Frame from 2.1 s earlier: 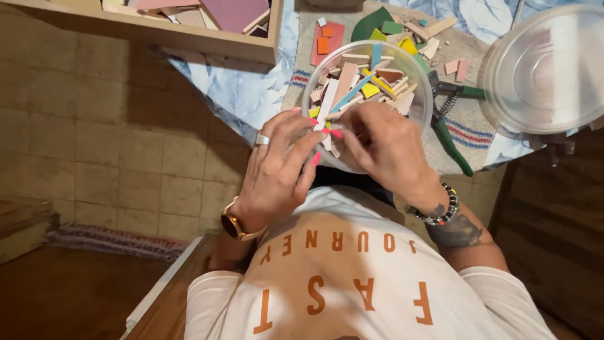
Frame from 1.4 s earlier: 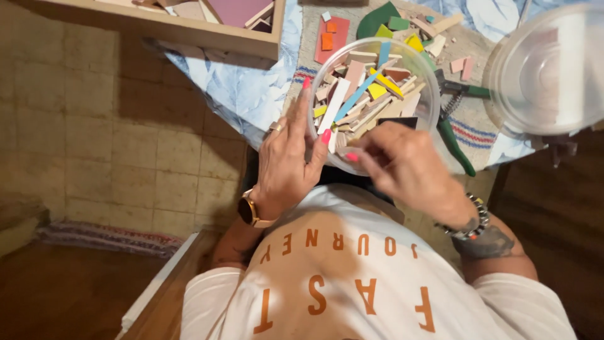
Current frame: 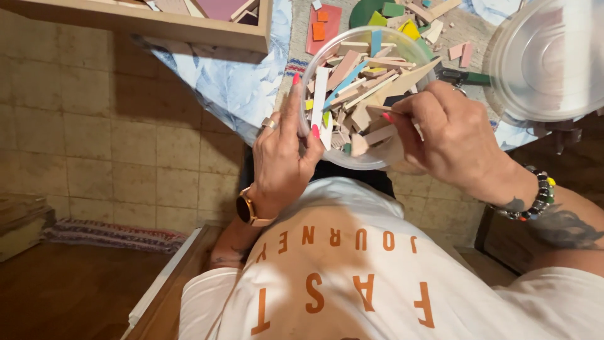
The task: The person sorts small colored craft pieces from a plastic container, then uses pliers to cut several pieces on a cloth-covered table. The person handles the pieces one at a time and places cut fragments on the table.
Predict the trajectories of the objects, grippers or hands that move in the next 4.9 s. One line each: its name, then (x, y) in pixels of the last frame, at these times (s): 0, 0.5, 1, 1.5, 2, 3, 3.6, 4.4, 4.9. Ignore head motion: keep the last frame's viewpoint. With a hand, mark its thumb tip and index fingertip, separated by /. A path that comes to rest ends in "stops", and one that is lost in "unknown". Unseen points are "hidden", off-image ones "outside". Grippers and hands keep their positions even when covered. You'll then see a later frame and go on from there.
clear plastic tub of tile pieces: (368, 97) (369, 96) (379, 89) (369, 76) (364, 84) (333, 93) (347, 95) stops
left hand: (306, 132)/(295, 87) (308, 130)/(296, 82) (360, 105)/(356, 51) (371, 101)/(370, 86) (379, 130)/(377, 123) (349, 151)/(341, 152) (375, 155)/(352, 149) (355, 141)/(352, 162) (351, 143)/(354, 160)
right hand: (398, 109)/(409, 107) (396, 146)/(393, 136) (404, 82)/(407, 48) (384, 117)/(375, 84) (391, 141)/(377, 127) (335, 88)/(318, 80) (356, 97)/(341, 93) (312, 84)/(324, 72) (342, 69)/(346, 74)

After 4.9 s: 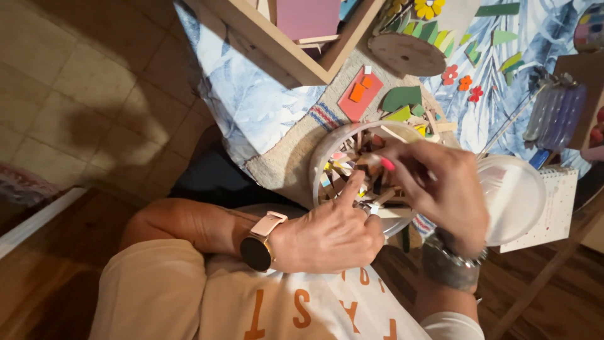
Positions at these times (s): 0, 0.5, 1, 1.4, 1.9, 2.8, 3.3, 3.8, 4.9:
beige tile shard: hidden hidden hidden hidden hidden (401, 131) (445, 153) hidden hidden
right hand: (389, 161)/(387, 163) (370, 169)/(372, 145) (396, 194)/(397, 178) (404, 202)/(398, 180) (376, 159)/(385, 149) (383, 145)/(392, 132) (461, 160)/(449, 157) (390, 162)/(386, 153) (370, 131)/(386, 114)

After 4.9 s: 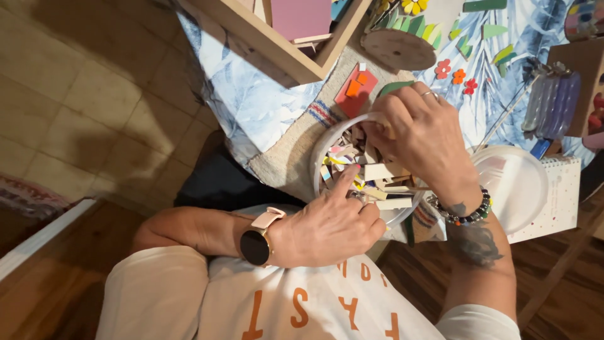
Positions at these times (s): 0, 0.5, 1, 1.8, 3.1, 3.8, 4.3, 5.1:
clear plastic tub of tile pieces: (372, 172) (371, 170) (370, 171) (368, 172) (368, 175) (373, 174) (402, 176) (398, 178)
left hand: (361, 217)/(361, 226) (359, 216)/(360, 226) (375, 255)/(348, 254) (379, 274)/(349, 266) (375, 270)/(347, 265) (384, 277)/(353, 272) (394, 199)/(385, 185) (387, 172)/(400, 167)
right hand: (367, 125)/(381, 107) (385, 117)/(385, 108) (346, 150)/(344, 131) (358, 148)/(357, 140) (349, 144)/(358, 138) (385, 169)/(382, 172) (400, 209)/(425, 187) (408, 215)/(438, 192)

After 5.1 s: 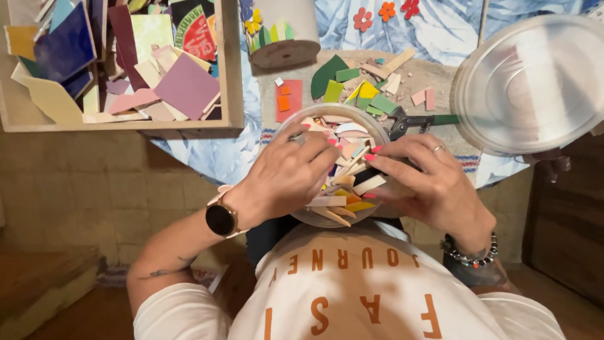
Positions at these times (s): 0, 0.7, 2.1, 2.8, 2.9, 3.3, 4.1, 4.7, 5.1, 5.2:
clear plastic tub of tile pieces: (334, 164) (331, 166) (327, 166) (284, 202) (238, 176) (86, 15) outside outside hidden hidden
round clear plastic lid: (532, 85) (532, 85) (532, 85) (538, 95) (539, 94) (531, 81) outside hidden hidden hidden
left hand: (328, 162)/(336, 152) (307, 142)/(316, 126) (293, 181)/(282, 161) (232, 223)/(243, 183) (177, 202)/(203, 173) (50, 53)/(91, 37) (68, 25)/outside (64, 83)/outside (220, 157)/(201, 123) (277, 185)/(273, 158)
right hand: (367, 191)/(370, 158) (363, 191)/(371, 165) (428, 133)/(444, 115) (524, 148)/(553, 146) (541, 141)/(598, 136) (580, 116)/outside outside unknown

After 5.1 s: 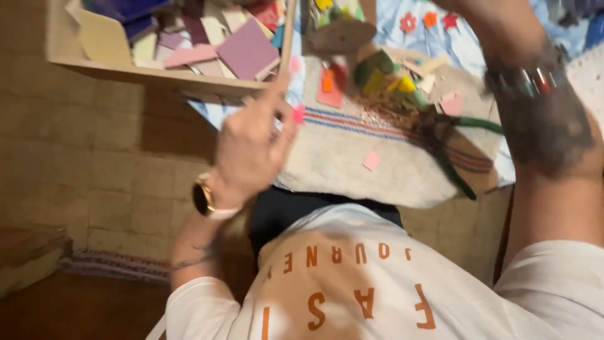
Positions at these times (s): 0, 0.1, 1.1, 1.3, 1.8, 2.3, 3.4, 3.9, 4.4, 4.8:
green-handled tile nippers: (441, 135) (441, 135) (441, 135) (441, 135) (441, 135) (441, 135) (441, 135) (439, 133) (546, 152) (507, 152)
angular pink tile piece: (450, 103) (450, 103) (453, 101) (464, 102) (381, 176) stops
left hand: (296, 108)/(292, 69) (334, 148)/(338, 121) (373, 164)/(370, 161) (366, 164)/(369, 157) (351, 159)/(352, 147) (353, 160)/(354, 143) (352, 161)/(354, 145) (357, 164)/(357, 148) (364, 164)/(370, 150) (372, 166)/(379, 153)

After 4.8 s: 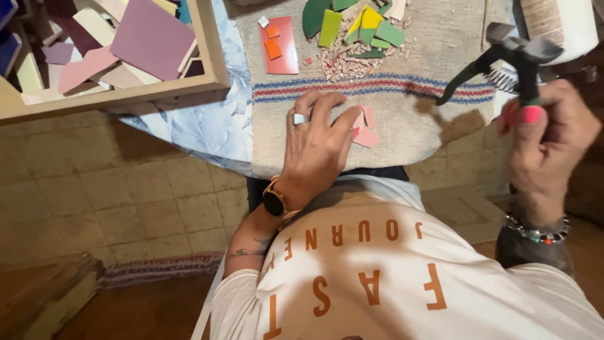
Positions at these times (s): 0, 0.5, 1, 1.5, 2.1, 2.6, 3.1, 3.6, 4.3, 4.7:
green-handled tile nippers: (514, 66) (443, 88) (398, 90) (388, 94) (392, 93) (385, 96) (393, 93) (383, 116) (439, 57) (443, 67)
pale pink rectangular tile: (359, 119) (350, 117) (345, 108) (340, 111) (344, 107) (336, 106) (330, 108) (342, 127) hidden hidden
left hand: (352, 128)/(355, 112) (344, 121)/(341, 110) (336, 110)/(343, 105) (334, 113)/(328, 99) (335, 113)/(319, 81) (308, 109)/(344, 90) (308, 107)/(348, 93) (329, 125)/(345, 108) (354, 136)/(357, 110) (368, 137)/(368, 138)
right hand: (533, 102)/(517, 118) (436, 115)/(436, 63) (433, 98)/(428, 79) (431, 100)/(417, 79) (435, 98)/(429, 87) (424, 100)/(426, 88) (390, 119)/(401, 88) (364, 122)/(374, 103) (397, 81)/(403, 75) (404, 87)/(410, 81)

